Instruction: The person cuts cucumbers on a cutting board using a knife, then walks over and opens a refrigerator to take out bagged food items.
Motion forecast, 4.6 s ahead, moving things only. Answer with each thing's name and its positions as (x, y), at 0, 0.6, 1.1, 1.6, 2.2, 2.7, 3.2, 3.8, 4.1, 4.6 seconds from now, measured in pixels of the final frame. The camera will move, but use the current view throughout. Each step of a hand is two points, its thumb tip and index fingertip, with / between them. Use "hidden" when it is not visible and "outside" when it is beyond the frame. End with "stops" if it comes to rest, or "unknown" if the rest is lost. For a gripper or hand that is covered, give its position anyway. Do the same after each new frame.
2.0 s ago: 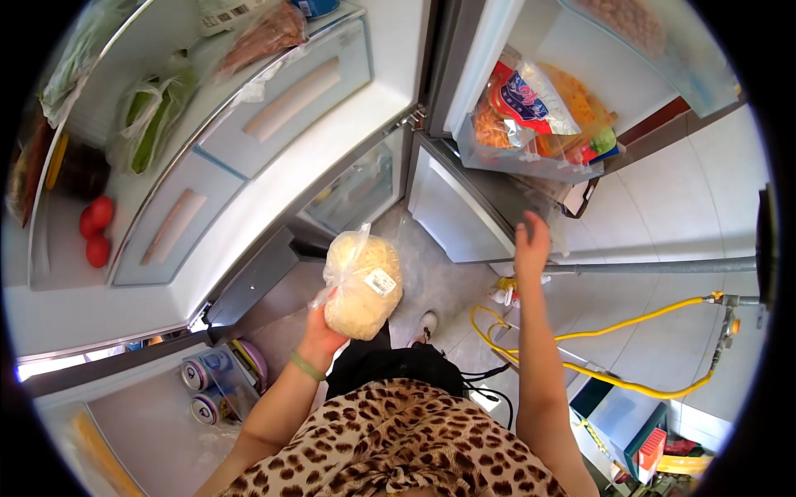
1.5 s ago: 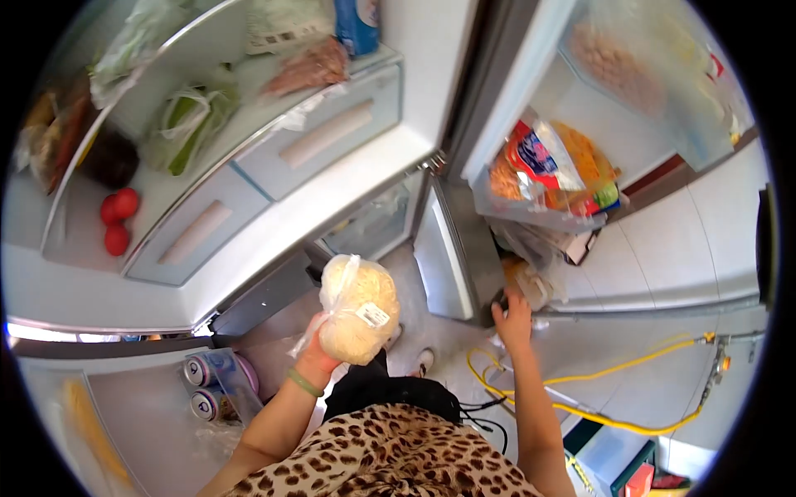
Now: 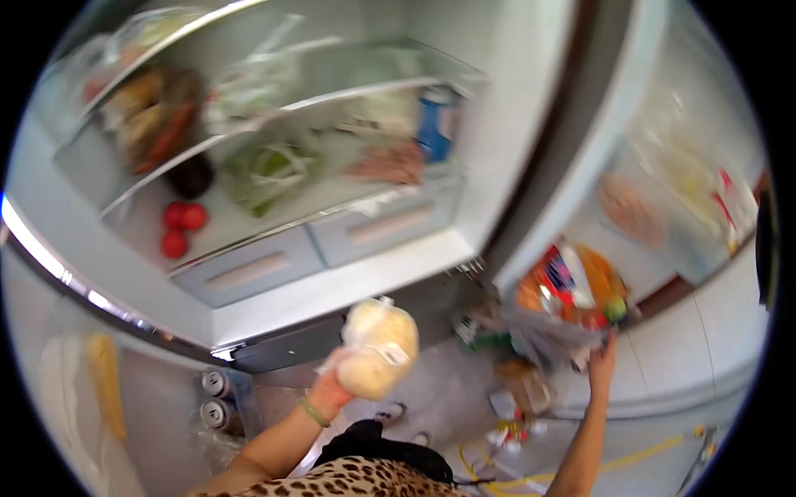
bag of pale yellow noodles: (378, 349) (362, 342) (338, 325) (325, 325) (350, 305) (301, 345) (286, 349) (277, 361) (274, 373) (282, 379)
large right refrigerator door with snack shelves: (641, 211) (658, 175) (670, 157) (699, 127) stops
left hand: (346, 348)/(370, 342) (338, 340)/(361, 334) (316, 326)/(341, 315) (301, 327)/(324, 317) (314, 307)/(345, 286) (271, 356)/(293, 333) (257, 373)/(276, 348) (252, 389)/(269, 365) stops
right hand: (594, 354)/(611, 327) (586, 361)/(612, 329) (580, 361)/(609, 337) (568, 371)/(598, 348) (577, 340)/(579, 310) outside outside outside outside outside

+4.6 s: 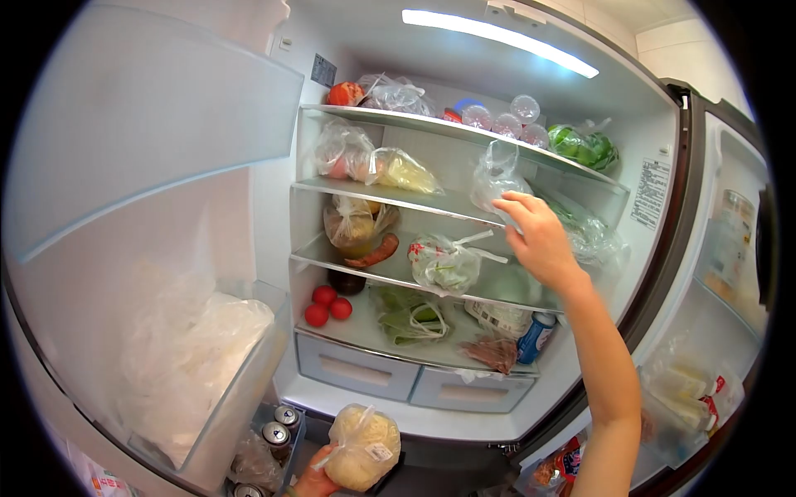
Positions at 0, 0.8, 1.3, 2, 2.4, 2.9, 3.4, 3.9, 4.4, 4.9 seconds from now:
bag of pale yellow noodles: (363, 447) (337, 438) (358, 414) (466, 399) (535, 322) (528, 267) (526, 270) (525, 276) stops
red-printed plastic bag of green vegetables: (444, 265) (444, 265) (444, 265) (444, 265) (444, 265) (444, 265) (444, 265) (444, 265) (474, 243) (427, 387)
left hand: (329, 443)/(350, 437) (307, 434)/(327, 433) (324, 405)/(349, 403) (456, 408)/(446, 375) (458, 410)/(466, 382) (432, 408)/(444, 391) (423, 404)/(436, 389) (420, 409)/(433, 396) (402, 390)/(415, 381) (397, 379)/(425, 378)
right hand: (514, 226)/(502, 201) (404, 186)/(400, 178) (428, 389)/(421, 368) (483, 418)/(465, 403) (557, 339)/(544, 328) (541, 262)/(537, 268) (547, 261)/(540, 269) (455, 298)/(465, 253) (499, 240)/(498, 235) (421, 449)/(414, 421)

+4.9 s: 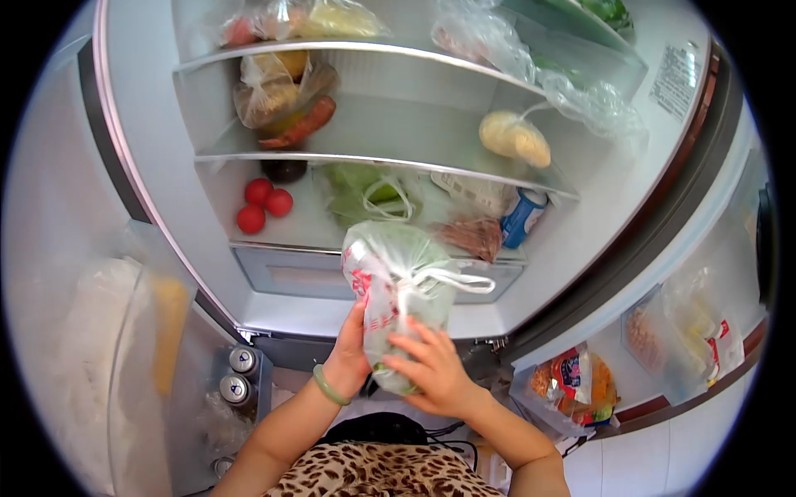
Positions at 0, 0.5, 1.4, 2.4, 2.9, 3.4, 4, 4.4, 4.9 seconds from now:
red-printed plastic bag of green vegetables: (398, 298) (388, 324) (372, 346) (381, 343) (368, 341) (362, 345) (340, 347) (330, 346) (333, 355)
left hand: (355, 297)/(393, 288) (385, 337)/(390, 317) (348, 353)/(369, 344) (386, 349)/(386, 332) (377, 349)/(377, 332) (363, 347)/(368, 335) (317, 343)/(337, 339) (302, 342)/(324, 337) (327, 361)/(334, 348)
right hand: (401, 391)/(385, 362) (426, 351)/(430, 318) (417, 329)/(414, 322) (440, 344)/(436, 342) (421, 349)/(436, 325) (421, 364)/(418, 358) (419, 395)/(417, 381) (420, 373)/(407, 370) (351, 392)/(377, 343)

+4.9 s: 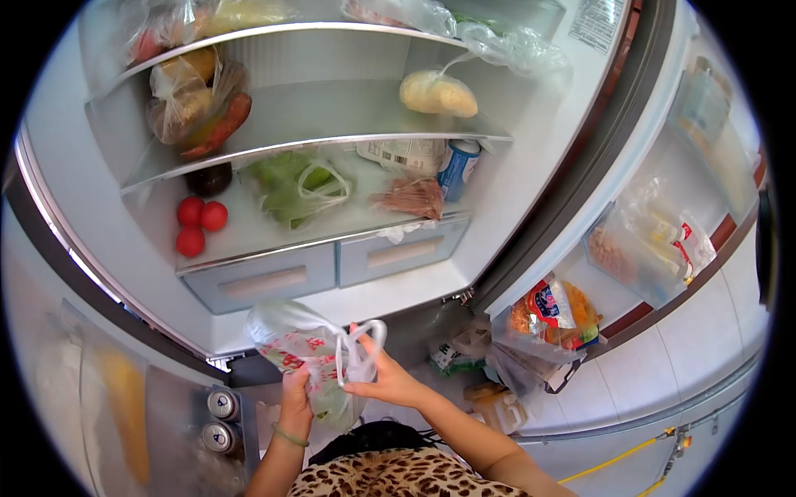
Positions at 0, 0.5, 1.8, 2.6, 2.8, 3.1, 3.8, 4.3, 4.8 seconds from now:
red-printed plastic bag of green vegetables: (313, 357) (358, 386) outside outside outside outside outside hidden hidden
large right refrigerator door with snack shelves: (653, 211) (653, 211) (653, 211) (653, 211) (656, 220) (654, 204) (571, 466) hidden hidden
large left refrigerator door with red stickers: (75, 373) (75, 373) (61, 419) (170, 176) (170, 176) (170, 176) (170, 176) hidden hidden
left hand: (310, 365)/(311, 349) (381, 414)/(370, 387) outside outside outside outside outside unknown
right hand: (347, 388)/(354, 329) (387, 413)/(378, 383) (305, 492)/(273, 487) (530, 386)/(533, 374) (575, 374)/(582, 361) (573, 369)/(580, 353) outside unknown

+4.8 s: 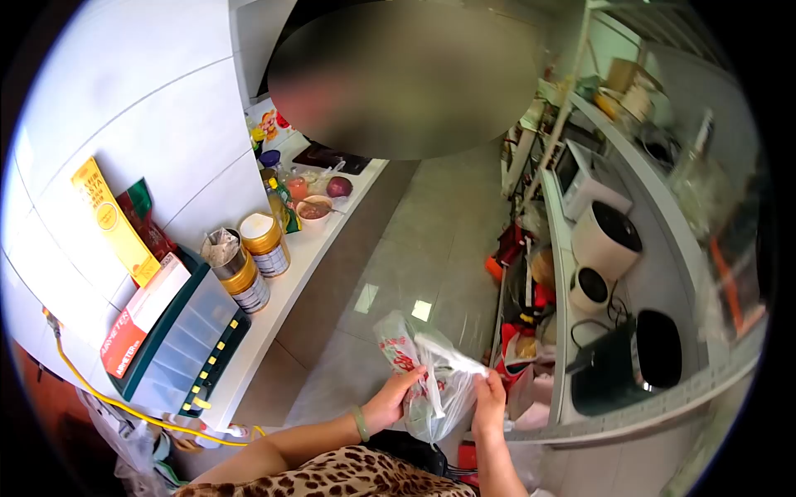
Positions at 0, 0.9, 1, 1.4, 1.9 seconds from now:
red-printed plastic bag of green vegetables: (425, 375) (480, 183) (476, 170) (471, 147) (465, 115)
left hand: (421, 369)/(432, 371) (469, 188)/(462, 170) (476, 174)/(467, 157) (476, 141)/(471, 140) (475, 112)/(474, 110)
right hand: (478, 377)/(474, 370) (489, 167)/(484, 168) (487, 157)/(482, 159) (476, 133)/(474, 132) (482, 114)/(482, 110)

